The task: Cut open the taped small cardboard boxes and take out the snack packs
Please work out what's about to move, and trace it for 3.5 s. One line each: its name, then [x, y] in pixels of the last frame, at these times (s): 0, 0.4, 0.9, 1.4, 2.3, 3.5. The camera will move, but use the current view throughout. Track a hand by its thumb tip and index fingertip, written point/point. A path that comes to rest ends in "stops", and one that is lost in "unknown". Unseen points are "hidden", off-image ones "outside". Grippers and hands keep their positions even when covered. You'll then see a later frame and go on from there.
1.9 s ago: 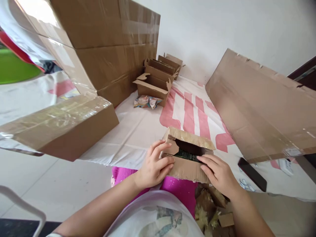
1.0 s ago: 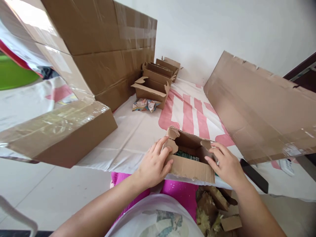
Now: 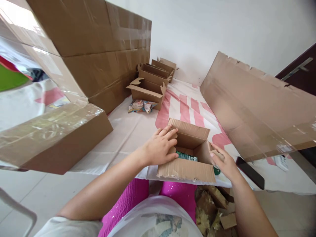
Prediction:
small cardboard box: [188, 151] [186, 155] [186, 153] [187, 153] [155, 142] [151, 147]
green drink carton with white cap: [187, 157] [187, 157] [187, 157] [183, 157] [242, 136] [187, 166]
left hand: [177, 156]/[175, 147] [176, 152]/[175, 139] [171, 144]/[168, 140] [167, 145]/[169, 147] [128, 153]/[131, 133] [120, 157]/[124, 136]
right hand: [211, 153]/[211, 144] [212, 154]/[213, 147] [202, 154]/[198, 147] [189, 161]/[186, 156] [240, 145]/[228, 136] [178, 149]/[182, 150]

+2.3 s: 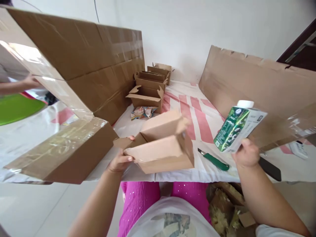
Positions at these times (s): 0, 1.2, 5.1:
small cardboard box: [158, 145] [156, 151] [137, 115]
green drink carton with white cap: [239, 128] [191, 164] [191, 164]
left hand: [133, 158]/[134, 139] [126, 163]/[129, 143] [149, 137]/[150, 131]
right hand: [240, 137]/[228, 129] [178, 149]/[182, 149] unknown

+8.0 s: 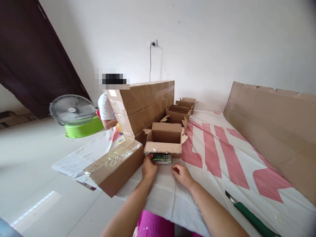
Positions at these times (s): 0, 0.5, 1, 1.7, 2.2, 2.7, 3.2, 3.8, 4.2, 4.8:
small taped cardboard box: [116, 167] [116, 167] [116, 167] [116, 167] [120, 171] [183, 178] [207, 191] [206, 193] [205, 194] [205, 196]
green utility knife: [251, 216] [251, 216] [251, 216] [251, 216] [251, 216] [251, 216] [251, 216] [258, 201] [209, 175] [196, 175]
left hand: [154, 163]/[152, 157] [162, 162]/[157, 154] [164, 164]/[163, 159] [161, 170]/[161, 164] [102, 188]/[95, 176] [159, 205]/[160, 189] [189, 203]/[185, 186] [186, 201]/[183, 184] stops
right hand: [174, 172]/[172, 171] [174, 172]/[171, 171] [174, 172]/[171, 171] [174, 171]/[172, 171] [174, 177]/[172, 176] [196, 205]/[202, 187] [235, 222]/[235, 211] [261, 206]/[255, 193] [220, 181]/[207, 168] [202, 177]/[195, 170]

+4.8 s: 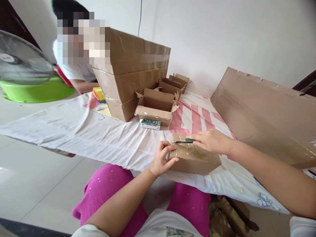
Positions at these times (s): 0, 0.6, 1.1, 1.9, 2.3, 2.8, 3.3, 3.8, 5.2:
green utility knife: [190, 140] [201, 145] [212, 147] [219, 148] [229, 147] [218, 149] [239, 151] [220, 170] [224, 172]
left hand: [178, 160]/[176, 148] [178, 160]/[175, 149] [178, 159]/[175, 149] [177, 158]/[175, 149] [177, 158]/[175, 149] [177, 158]/[175, 149] [177, 158]/[176, 149] [178, 156]/[173, 142] [166, 151]/[168, 143]
right hand: [194, 142]/[187, 138] [206, 148]/[198, 144] [217, 148]/[208, 146] [222, 149]/[215, 147] [231, 148]/[224, 149] [219, 150]/[213, 149] [239, 147]/[239, 148] [215, 167]/[214, 164] [210, 169]/[213, 160]

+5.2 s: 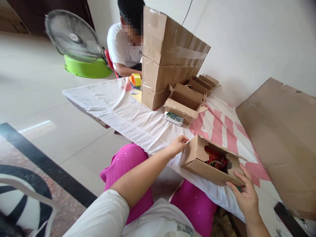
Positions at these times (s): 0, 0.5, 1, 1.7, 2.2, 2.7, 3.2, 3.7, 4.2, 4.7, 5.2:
small taped cardboard box: [212, 162] [212, 160] [204, 154] [203, 156] [201, 160] [200, 165] [206, 171] [207, 158] [208, 156] [210, 158] [212, 155]
red snack pack: [216, 160] [216, 160] [216, 160] [216, 160] [216, 160] [216, 160] [216, 160] [216, 160] [216, 160] [214, 154] [214, 154]
left hand: [186, 148]/[188, 141] [195, 154]/[195, 134] [188, 138]/[186, 132] [189, 140]/[187, 133] [195, 147]/[192, 139] [194, 151]/[193, 144] [196, 155]/[195, 138] [195, 148]/[198, 142] [194, 149]/[200, 137] [196, 156]/[200, 136] [198, 162]/[200, 145]
right hand: [228, 181]/[233, 173] [226, 179]/[242, 170] [223, 186]/[232, 176] [231, 177]/[234, 179] [292, 211]/[295, 218] [296, 229]/[298, 235] [235, 181]/[232, 167] [216, 170]/[213, 163] [227, 160]/[231, 145] [210, 158]/[210, 147] [211, 159]/[211, 160]

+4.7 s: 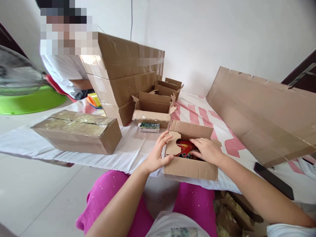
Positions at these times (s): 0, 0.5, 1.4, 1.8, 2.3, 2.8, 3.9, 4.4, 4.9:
small taped cardboard box: [191, 151] [191, 148] [163, 140] [139, 134] stops
red snack pack: [185, 149] [187, 148] [226, 131] [190, 161] [194, 163] [196, 164] [207, 152] [189, 166] [170, 169]
left hand: [174, 156]/[173, 137] [178, 162]/[176, 144] [142, 145]/[142, 138] [140, 151]/[141, 150] [182, 161]/[181, 150] [182, 162]/[178, 148] [195, 154]/[188, 141] [181, 168]/[173, 155] [157, 174]/[158, 159]
right hand: [190, 152]/[188, 142] [193, 152]/[193, 153] [235, 134]/[231, 134] [202, 158]/[199, 158] [203, 157]/[206, 151] [198, 170]/[208, 157] [206, 153]/[204, 145] [188, 168]/[188, 158] [184, 172]/[182, 165]

